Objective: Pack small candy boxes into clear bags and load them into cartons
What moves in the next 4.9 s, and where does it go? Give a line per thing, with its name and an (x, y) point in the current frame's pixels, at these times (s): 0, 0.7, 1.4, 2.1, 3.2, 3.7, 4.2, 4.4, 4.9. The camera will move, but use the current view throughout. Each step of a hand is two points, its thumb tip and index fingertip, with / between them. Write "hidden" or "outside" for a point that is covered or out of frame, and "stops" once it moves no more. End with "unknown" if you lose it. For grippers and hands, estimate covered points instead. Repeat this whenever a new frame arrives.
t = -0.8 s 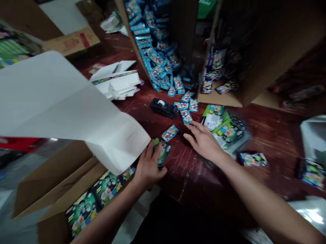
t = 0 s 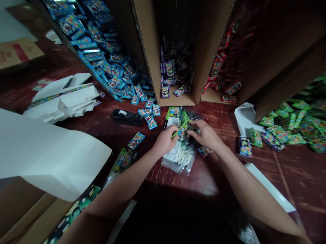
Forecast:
clear bag with green printed card: (179, 141) (186, 161) (179, 149) (180, 136) stops
blue candy box: hidden hidden hidden (151, 119) (221, 181) (224, 177) stops
purple candy box: hidden (179, 91) (179, 91) (192, 112) (221, 188) (211, 187) stops
red candy box: hidden hidden hidden hidden (237, 97) (237, 97) (231, 91) (234, 98) (262, 204)
green candy box: (256, 138) (256, 138) (256, 138) (256, 138) (256, 138) (256, 138) (299, 176) (282, 213) (285, 218)
left hand: (177, 137)/(179, 133) (191, 161)/(185, 159) (166, 139)/(161, 129) (152, 125)/(152, 114) (217, 193)/(230, 169) (249, 161)/(260, 147) (236, 100)/(235, 95) (234, 102)/(233, 93) (261, 202)/(276, 218)
right hand: (189, 133)/(189, 124) (207, 155)/(206, 144) (183, 129)/(184, 127) (189, 120)/(192, 99) (230, 203)/(233, 192) (264, 151)/(271, 131) (307, 170)/(286, 162) (283, 203)/(264, 191) (269, 227)/(281, 195)

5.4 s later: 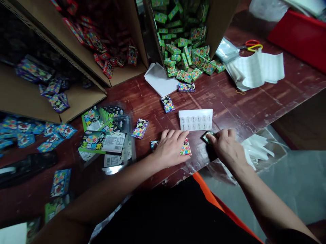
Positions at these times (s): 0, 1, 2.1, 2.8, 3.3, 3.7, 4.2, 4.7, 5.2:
clear bag with green printed card: (103, 142) (120, 180) (131, 184) (133, 183) (135, 184) (140, 177) (143, 178) (146, 173) (147, 174)
blue candy box: (155, 145) (150, 158) (153, 169) (154, 169) (157, 172) (157, 164) hidden hidden hidden
purple candy box: (169, 155) (168, 153) (173, 160) (173, 160) (178, 159) (178, 154) (177, 160) (170, 157) hidden
red candy box: (185, 148) hidden hidden hidden hidden hidden (179, 159) (169, 157) (168, 163)
green candy box: (209, 140) (176, 155) (176, 155) (176, 155) (176, 155) hidden hidden hidden hidden
left hand: (190, 155)/(189, 133) (130, 192)/(124, 162) (150, 188)/(135, 165) (150, 187)/(139, 163) (153, 190)/(143, 163) (157, 184)/(145, 160) (159, 185)/(151, 159) (162, 181)/(153, 155) (162, 181)/(156, 155)
right hand: (206, 137)/(213, 135) (159, 172)/(151, 151) (162, 178)/(154, 165) (162, 178)/(157, 166) (168, 177)/(153, 164) (172, 176)/(156, 150) (180, 168)/(163, 155) (181, 166)/(164, 147) (178, 168)/(163, 155)

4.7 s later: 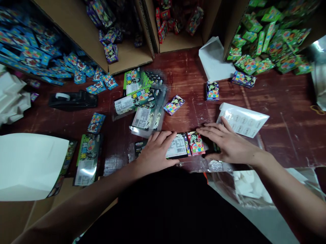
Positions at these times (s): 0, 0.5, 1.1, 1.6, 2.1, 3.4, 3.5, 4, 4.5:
clear bag with green printed card: (166, 147) (166, 148) (170, 144) (169, 148) (172, 145) (169, 139) (171, 140) (189, 140) (185, 147)
red candy box: (196, 143) (194, 147) (197, 144) (191, 149) (192, 148) hidden hidden hidden hidden
green candy box: hidden hidden hidden (225, 147) (207, 137) (198, 129) (199, 133) (199, 110) hidden
left hand: (178, 161)/(179, 134) (179, 161)/(182, 134) (183, 157)/(185, 129) (181, 157)/(194, 137) (185, 156)/(191, 139) (187, 147)/(187, 114) (188, 149)/(190, 116) (189, 125)/(187, 107) (181, 122)/(185, 120)
right hand: (204, 157)/(194, 130) (201, 157)/(191, 138) (201, 159)/(196, 136) (229, 159)/(224, 133) (206, 151)/(209, 125) (202, 145)/(193, 121) (203, 146)/(191, 123) (202, 122)/(199, 114) (199, 132)/(201, 123)

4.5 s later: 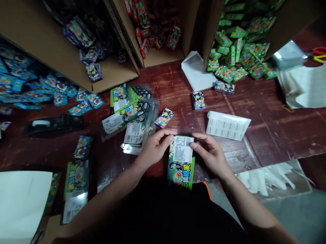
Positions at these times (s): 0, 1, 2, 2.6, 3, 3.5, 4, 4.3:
white label sheet: (227, 126) (227, 126) (231, 124) (231, 125) (229, 125) (228, 127) (223, 129) (226, 134)
left hand: (174, 137)/(178, 135) (191, 140)/(190, 137) (228, 115)/(225, 115) (229, 112)/(221, 118) (224, 113)/(219, 117) (223, 114)/(217, 118) (184, 126)/(185, 129) (179, 136)/(183, 134)
right hand: (193, 145)/(194, 135) (207, 141)/(203, 142) (250, 121)/(245, 123) (254, 122)/(247, 123) (268, 116)/(252, 128) (252, 119)/(250, 104) (241, 128)/(252, 104) (195, 135)/(198, 108)

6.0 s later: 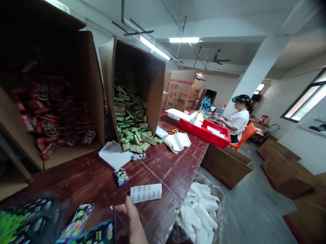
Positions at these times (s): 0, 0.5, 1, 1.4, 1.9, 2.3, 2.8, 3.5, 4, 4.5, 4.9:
right hand: outside/(127, 194) outside/(108, 222) outside/(106, 220) outside/(107, 227) outside outside unknown

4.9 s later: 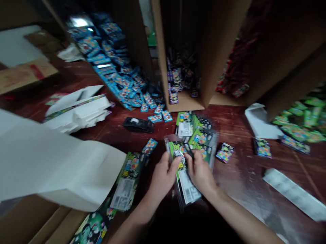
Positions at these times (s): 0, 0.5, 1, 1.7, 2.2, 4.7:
clear bag with green printed card: (183, 171) (203, 167) stops
blue candy box: (149, 147) (153, 140) (241, 161) (244, 163) (241, 160) (241, 160)
purple candy box: (225, 152) (226, 149) (261, 171) (257, 169) (256, 167) (256, 167)
red candy box: (241, 90) (241, 90) (241, 90) (241, 90) (241, 90) (287, 135)
green candy box: hidden hidden (298, 127) (298, 127) (296, 122) outside
left hand: (176, 158)/(174, 152) (158, 142)/(152, 135) (240, 165)/(259, 152) (252, 180)/(256, 153) (267, 129)/(268, 124) (283, 145)/(301, 123)
right hand: (186, 156)/(187, 154) (220, 156)/(229, 136) (265, 183)/(279, 159) (269, 186)/(281, 150) (306, 124)/(308, 122) outside

